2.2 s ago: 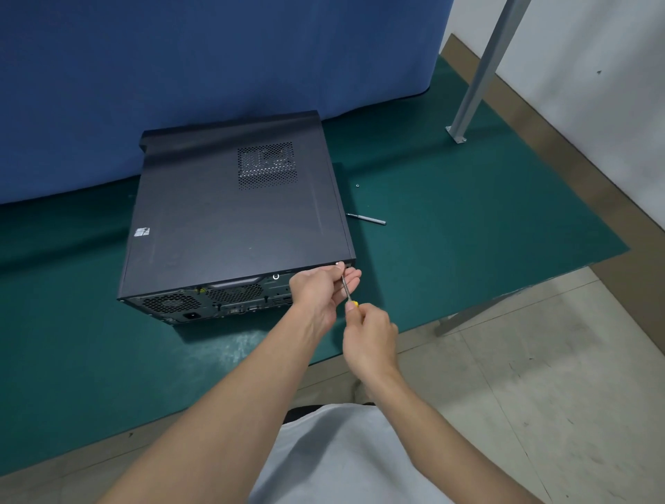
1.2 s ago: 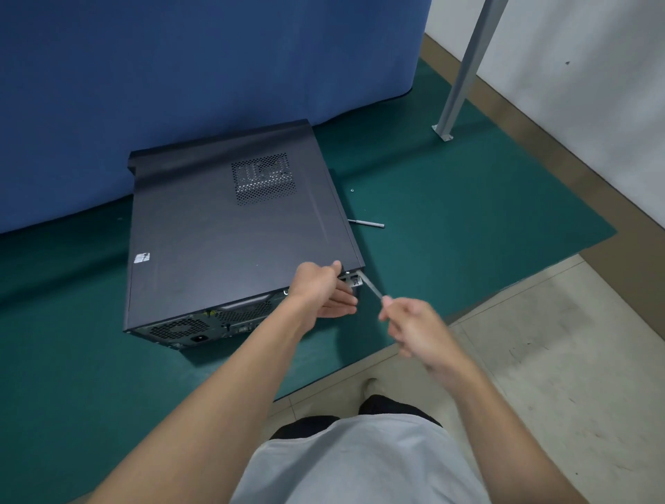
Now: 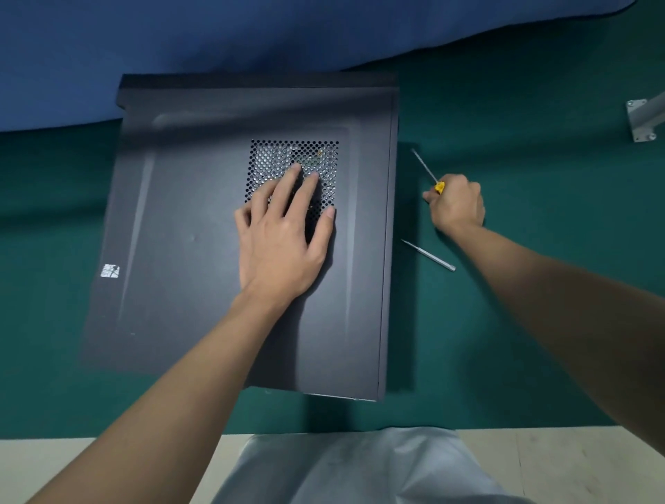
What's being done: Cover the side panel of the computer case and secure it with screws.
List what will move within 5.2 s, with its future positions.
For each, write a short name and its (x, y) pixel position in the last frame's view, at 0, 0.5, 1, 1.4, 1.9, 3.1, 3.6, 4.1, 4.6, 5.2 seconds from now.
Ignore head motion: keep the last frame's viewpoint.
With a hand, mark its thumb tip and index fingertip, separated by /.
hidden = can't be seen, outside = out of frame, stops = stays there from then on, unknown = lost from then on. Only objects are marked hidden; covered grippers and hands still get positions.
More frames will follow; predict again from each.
yellow-handled screwdriver: (439, 186) (412, 215) (186, 404) (176, 431) (180, 399) (189, 386) (182, 411) (169, 450) (167, 440) (152, 457)
small silver screw: (379, 225) (308, 264) (210, 317) hidden hidden hidden hidden (208, 340) (205, 343) (197, 347)
left hand: (326, 209)/(310, 176) (301, 250)/(305, 228) (130, 382)/(125, 399) (97, 404)/(100, 410) (124, 359)/(152, 378) (164, 383)/(164, 389) (165, 386)/(166, 389) (165, 385)/(174, 383) (168, 384)/(179, 381) (173, 390)/(173, 397)
right hand: (429, 192)/(435, 198) (374, 206)/(386, 222) (140, 374)/(147, 382) (150, 404)/(141, 416) (156, 388)/(160, 381) (171, 375)/(183, 379) (166, 402)/(178, 400) (161, 442)/(156, 439) (159, 434)/(155, 433) (162, 440)/(129, 461)

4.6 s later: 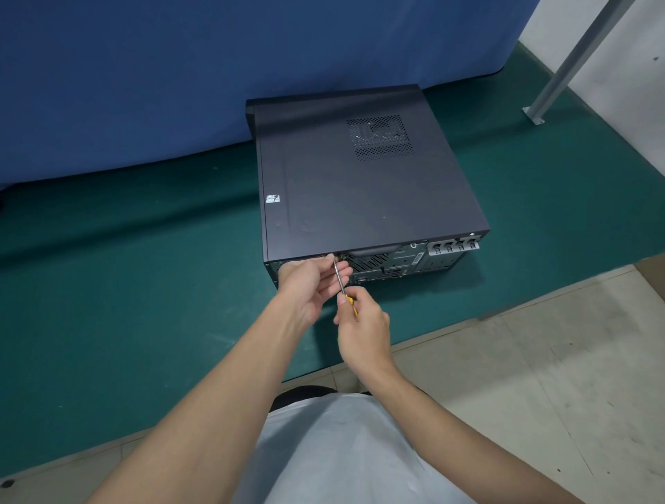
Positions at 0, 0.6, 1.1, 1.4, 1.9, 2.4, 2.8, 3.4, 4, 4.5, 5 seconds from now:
left hand: (336, 263)/(340, 264) (343, 263)/(346, 266) (338, 266)/(339, 263) (341, 264)/(341, 263) (340, 267)/(340, 265) (340, 266)/(340, 264) (340, 265)/(340, 263) (339, 251)/(341, 264) (319, 239)/(340, 264) stops
right hand: (343, 295)/(335, 302) (349, 295)/(333, 307) (334, 299)/(328, 313) (342, 304)/(329, 311) (344, 300)/(331, 309) (338, 300)/(339, 312) (342, 301)/(340, 311) (347, 299)/(343, 319) (346, 286)/(342, 304) (335, 282)/(338, 312) (344, 286)/(333, 310)

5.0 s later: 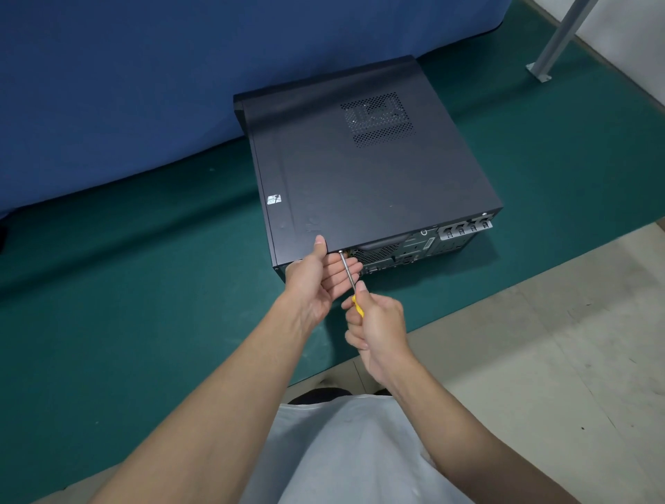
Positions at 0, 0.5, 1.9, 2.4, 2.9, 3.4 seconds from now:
yellow-handled screwdriver: (356, 299) (360, 298) (353, 302) (440, 256) (490, 190) (455, 189)
small silver screw: (341, 251) (341, 252) (341, 253) (354, 253) hidden hidden
left hand: (326, 237)/(347, 257) (350, 262)/(352, 262) (328, 237)/(349, 259) (339, 228)/(326, 250) (430, 161)/(400, 146) (427, 158)/(396, 147)
right hand: (357, 282)/(348, 308) (367, 284)/(362, 308) (354, 280)/(347, 305) (439, 245)/(421, 253) (486, 189)/(483, 191) (472, 191)/(463, 187)

